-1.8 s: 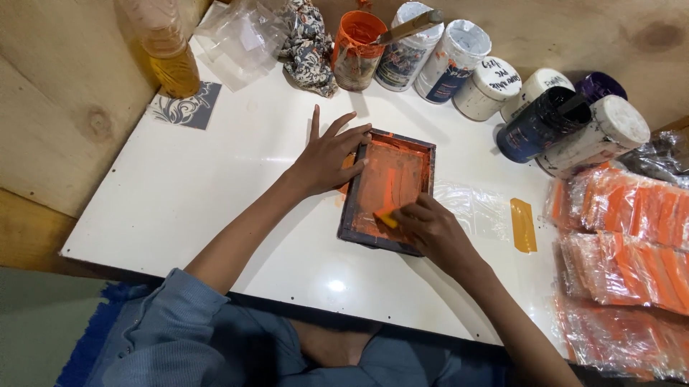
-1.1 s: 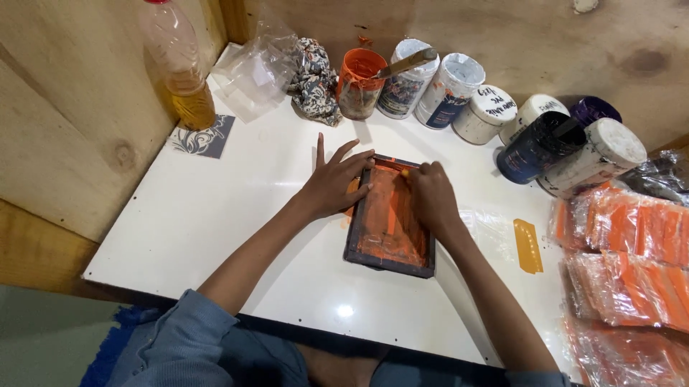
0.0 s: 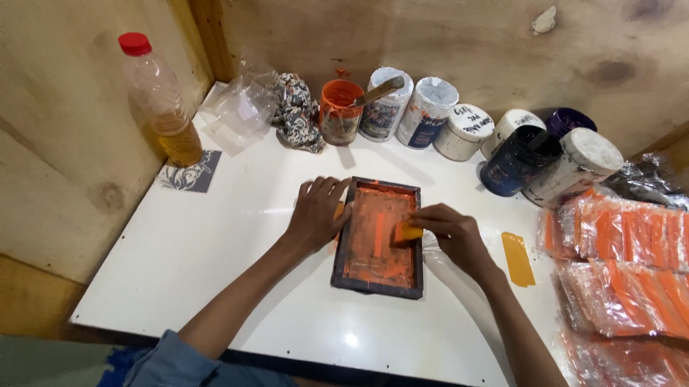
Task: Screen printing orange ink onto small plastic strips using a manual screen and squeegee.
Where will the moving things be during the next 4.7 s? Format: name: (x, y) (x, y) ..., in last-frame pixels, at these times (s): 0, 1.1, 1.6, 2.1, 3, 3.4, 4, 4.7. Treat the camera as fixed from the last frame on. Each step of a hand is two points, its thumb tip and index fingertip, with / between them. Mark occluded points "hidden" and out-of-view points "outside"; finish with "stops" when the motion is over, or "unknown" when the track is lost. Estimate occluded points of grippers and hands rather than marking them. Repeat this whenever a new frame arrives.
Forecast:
patterned cloth rag: (298, 113) (296, 121) (293, 133) (294, 134) (297, 139) (306, 134) stops
left hand: (352, 205)/(349, 181) (299, 150)/(296, 146) (292, 145)/(292, 148) (289, 145)/(290, 147) (288, 143)/(285, 158) (338, 186)/(332, 175) (362, 216)/(347, 193) (358, 219)/(346, 193)
right hand: (426, 223)/(410, 223) (341, 173)/(326, 158) (311, 165)/(293, 151) (321, 161)/(301, 143) (352, 184)/(326, 164) (456, 214)/(444, 184) (423, 235)/(420, 208) (419, 239)/(417, 211)

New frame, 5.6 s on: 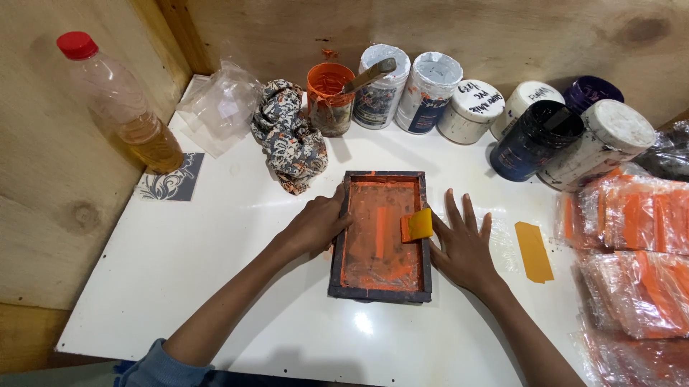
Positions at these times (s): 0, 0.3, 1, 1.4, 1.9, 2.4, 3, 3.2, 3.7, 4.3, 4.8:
dark-framed printing screen with orange ink: (382, 234) (383, 233) (349, 195) (343, 194) (401, 241) (409, 242) stops
small yellow squeegee: (417, 226) (417, 226) (417, 226) (417, 226) (437, 235) (441, 237) (441, 236) (441, 234) (426, 193) (420, 195) (429, 193)
left hand: (351, 217)/(341, 189) (353, 215)/(340, 190) (320, 185)/(308, 155) (311, 175)/(298, 147) (372, 223)/(360, 192) (379, 221)/(366, 194) (376, 200)/(369, 174) (375, 207)/(376, 175) (374, 228)/(381, 182) stops
right hand: (424, 236)/(422, 207) (422, 236)/(423, 207) (421, 232)/(423, 201) (444, 216)/(442, 188) (461, 219)/(455, 194) (454, 222)/(454, 198) (447, 229)/(455, 197) (450, 226)/(458, 199) (435, 194)/(432, 183) (428, 197)/(428, 187) (430, 196)/(436, 189)

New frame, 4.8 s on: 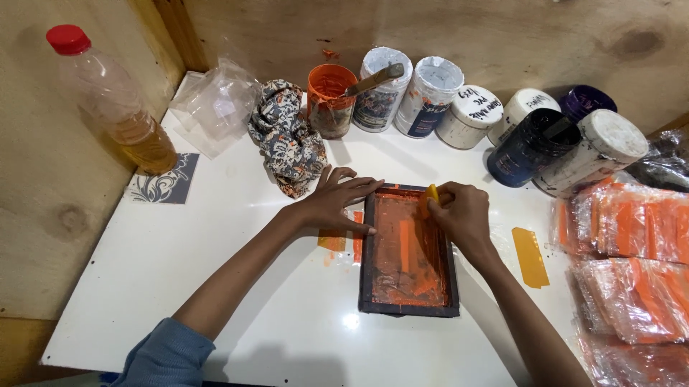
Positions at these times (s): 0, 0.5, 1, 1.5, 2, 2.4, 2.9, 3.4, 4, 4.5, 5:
small yellow squeegee: (430, 199) (415, 196) (421, 195) (403, 198) (402, 247) (409, 287) (413, 197) (420, 233) (405, 279) (414, 277) (413, 282)
right hand: (430, 201)/(435, 194) (413, 200)/(417, 191) (432, 195)/(424, 182) (418, 200)/(409, 199) (424, 251)/(410, 249) (421, 290)/(410, 282) (426, 203)/(419, 195) (437, 239)/(428, 238) (407, 283)/(412, 280) (431, 275)/(419, 257) (420, 282)/(416, 267)

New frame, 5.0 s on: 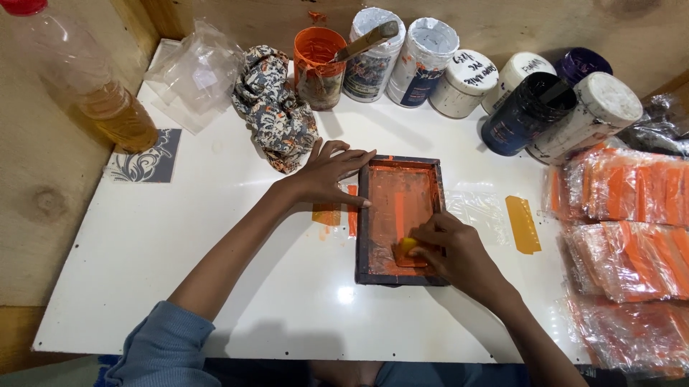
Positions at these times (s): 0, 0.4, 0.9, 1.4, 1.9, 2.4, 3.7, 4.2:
small yellow squeegee: (408, 252) (398, 214) (400, 175) (437, 172) (432, 181) stops
left hand: (373, 207)/(373, 154) (372, 209)/(372, 157) (371, 207)/(372, 155) (340, 180)/(344, 173) (335, 180)/(333, 179) (341, 178)/(343, 180) (338, 204)/(331, 185) (340, 204)/(330, 198)
right hand: (415, 252)/(411, 237) (403, 210)/(402, 199) (402, 170)/(408, 162) (437, 175)/(452, 163) (435, 177)/(446, 173) (435, 184)/(447, 165) (442, 205)/(437, 175) (442, 204)/(439, 175)

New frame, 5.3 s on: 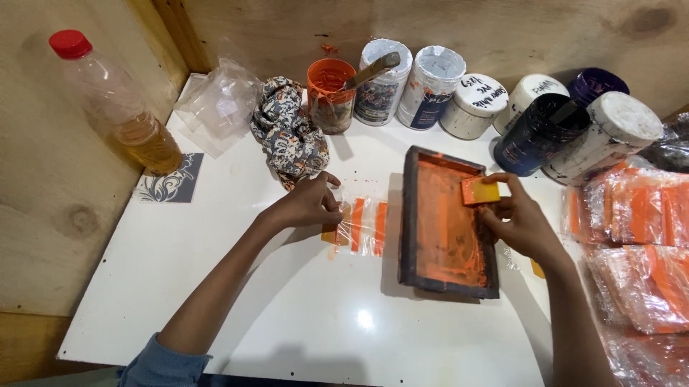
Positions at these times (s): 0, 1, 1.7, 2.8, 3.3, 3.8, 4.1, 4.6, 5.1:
dark-framed printing screen with orange ink: (447, 221) (435, 234) stops
small yellow squeegee: (480, 191) (464, 201) (463, 201) (449, 189) (447, 189) (445, 186) (445, 188) (441, 191) (433, 214)
left hand: (342, 221)/(337, 204) (348, 203)/(341, 171) (284, 169)/(288, 151) unknown
right hand: (481, 211)/(483, 186) (470, 223)/(468, 189) (470, 199)/(478, 182) (461, 190)/(458, 180) (458, 193)/(453, 185) (461, 192)/(456, 181) (455, 193)/(449, 180) (454, 194)/(445, 193) (451, 216)/(441, 215)

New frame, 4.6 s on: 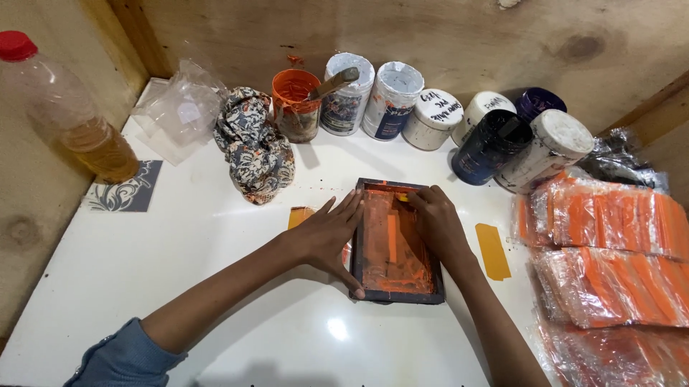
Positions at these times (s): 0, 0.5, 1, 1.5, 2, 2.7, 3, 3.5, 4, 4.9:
small yellow squeegee: (403, 199) (396, 221) (388, 259) (390, 194) (385, 206) (388, 270) (403, 247) (399, 197) (382, 238) (399, 200)
right hand: (415, 201)/(406, 201) (412, 223)/(403, 222) (406, 270)/(396, 256) (403, 195)/(396, 195) (399, 205)/(390, 207) (410, 282)/(397, 265) (418, 254)/(415, 253) (403, 200)/(401, 206) (401, 234)/(387, 235) (404, 202)/(401, 201)

